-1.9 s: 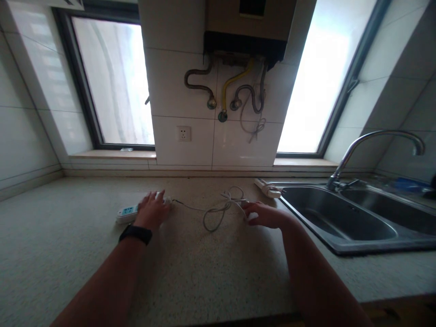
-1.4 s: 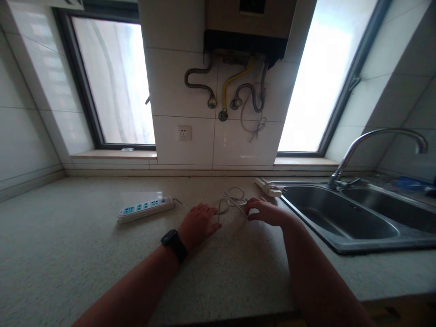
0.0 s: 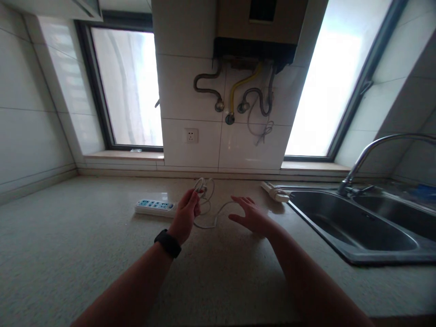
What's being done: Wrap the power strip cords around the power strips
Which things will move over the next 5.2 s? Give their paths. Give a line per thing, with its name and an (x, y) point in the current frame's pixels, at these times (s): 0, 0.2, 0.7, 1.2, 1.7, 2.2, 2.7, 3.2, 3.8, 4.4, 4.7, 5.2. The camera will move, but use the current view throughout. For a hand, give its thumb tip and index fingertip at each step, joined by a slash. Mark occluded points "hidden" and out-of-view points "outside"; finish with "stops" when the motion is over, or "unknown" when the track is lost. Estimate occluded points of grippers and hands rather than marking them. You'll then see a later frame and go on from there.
left hand: (197, 192)/(203, 193) (202, 196)/(208, 196) (204, 198)/(210, 199) (196, 193)/(202, 192) (189, 188)/(194, 188) (195, 193)/(201, 192) (211, 207)/(211, 204) (201, 198)/(197, 197) (201, 197)/(194, 196) (224, 216)/(226, 202) (229, 217)/(225, 226) (208, 192)/(209, 188)
right hand: (230, 217)/(232, 197) (226, 213)/(230, 195) (237, 202)/(232, 209) (243, 196)/(227, 206) (227, 212)/(211, 225) (236, 239)/(231, 230) (259, 193)/(259, 194) (248, 199)/(253, 195) (258, 199)/(254, 197) (258, 190)/(260, 193) (239, 198)/(245, 186) (208, 214)/(208, 209)

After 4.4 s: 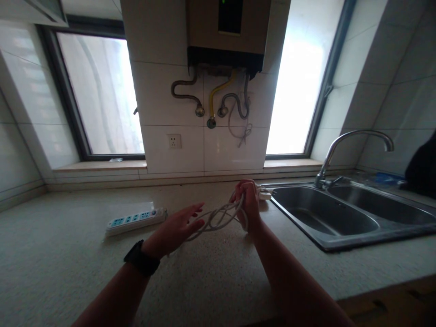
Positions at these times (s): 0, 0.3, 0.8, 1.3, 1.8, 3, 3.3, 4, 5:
white power strip with teal sockets and cord: (136, 222) (136, 220) (129, 222) (141, 221) (144, 222) (176, 220) (176, 220) (176, 221) (173, 219)
left hand: (203, 221)/(206, 205) (208, 221)/(206, 230) (186, 198)/(189, 193) (189, 204)/(192, 199) (185, 207)/(191, 198) (121, 192)/(117, 187) (146, 193)/(144, 186) (162, 195)/(156, 182) (209, 246)/(203, 238)
right hand: (235, 191)/(237, 194) (218, 200)/(223, 189) (189, 220)/(189, 214) (205, 201)/(205, 205) (215, 196)/(215, 198) unknown

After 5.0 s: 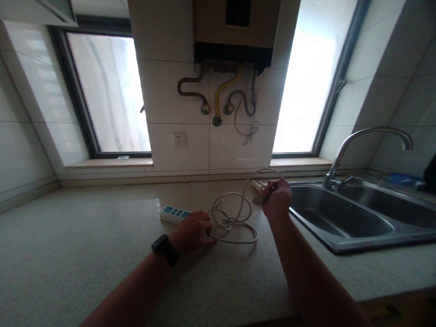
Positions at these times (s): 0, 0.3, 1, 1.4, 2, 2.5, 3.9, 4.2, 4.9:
white power strip with teal sockets and cord: (180, 216) (178, 213) (179, 215) (178, 213) (173, 211) (170, 216) (165, 217) (166, 216) (172, 219)
left hand: (216, 243)/(209, 235) (216, 233)/(203, 235) (220, 234)/(218, 230) (212, 227)/(208, 226) (202, 216)/(196, 220) (204, 214)/(199, 209) (202, 209)/(201, 203) (199, 205)/(206, 200) (185, 197)/(188, 197)
right hand: (278, 175)/(275, 183) (257, 177)/(257, 186) (215, 213)/(213, 215) (235, 227)/(246, 235) (238, 204)/(236, 207) (252, 182)/(252, 183) (208, 220)/(207, 215) (207, 224)/(206, 219) (239, 183)/(237, 186)

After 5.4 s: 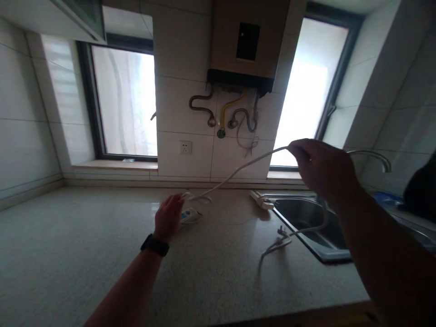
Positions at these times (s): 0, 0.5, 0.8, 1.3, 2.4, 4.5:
white power strip with teal sockets and cord: (187, 216) (177, 221) (181, 214) (184, 215) (186, 210) (184, 210)
left hand: (182, 200)/(184, 197) (166, 198)/(166, 198) (161, 198)/(161, 200) (158, 274)/(162, 274) unknown
right hand: (294, 148)/(289, 149) (371, 61)/(368, 72) (322, 121)/(321, 126) (256, 187)/(253, 185) (367, 242)/(350, 234) (211, 301)/(198, 297)

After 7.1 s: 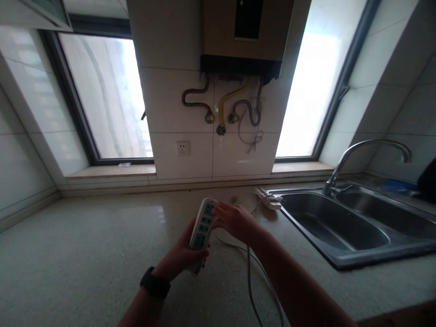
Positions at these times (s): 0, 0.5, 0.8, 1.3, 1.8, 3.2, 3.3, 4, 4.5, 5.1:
white power strip with teal sockets and cord: (202, 232) (209, 238) (213, 243) (205, 247) (206, 245) (202, 251) (210, 260) (208, 283) (205, 256) (206, 243)
left hand: (208, 251)/(199, 216) (211, 258)/(211, 228) (215, 265)/(217, 237) (217, 236)/(213, 227) (216, 231)/(211, 230) (203, 228)/(204, 228) (206, 238)/(212, 236) (210, 257)/(226, 262) (207, 227)/(210, 231) (213, 236)/(207, 223)
right hand: (212, 227)/(213, 216) (213, 234)/(216, 207) (217, 239)/(218, 217) (217, 236)/(216, 213) (218, 223)/(221, 223) (220, 229)/(224, 232) (226, 239)/(220, 230) (233, 272)/(212, 252) (222, 239)/(215, 229) (217, 230)/(213, 221)

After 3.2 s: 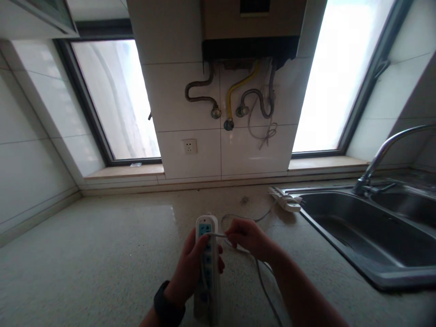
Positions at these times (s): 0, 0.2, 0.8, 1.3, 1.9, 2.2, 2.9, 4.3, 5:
white power strip with teal sockets and cord: (206, 261) (214, 273) (211, 304) (209, 267) (212, 252) (209, 260) (210, 279) (217, 237) (217, 232)
left hand: (207, 234)/(209, 234) (210, 247)/(218, 244) (213, 271)/(234, 277) (211, 234)/(215, 237) (218, 244)/(212, 228) (217, 245)/(219, 234) (207, 248)/(221, 253) (225, 253)/(207, 212) (218, 236)/(209, 215)
right hand: (226, 236)/(231, 240) (233, 251)/(226, 237) (241, 295)/(216, 266) (229, 249)/(222, 236) (224, 238)/(219, 226) (228, 240)/(222, 230) unknown

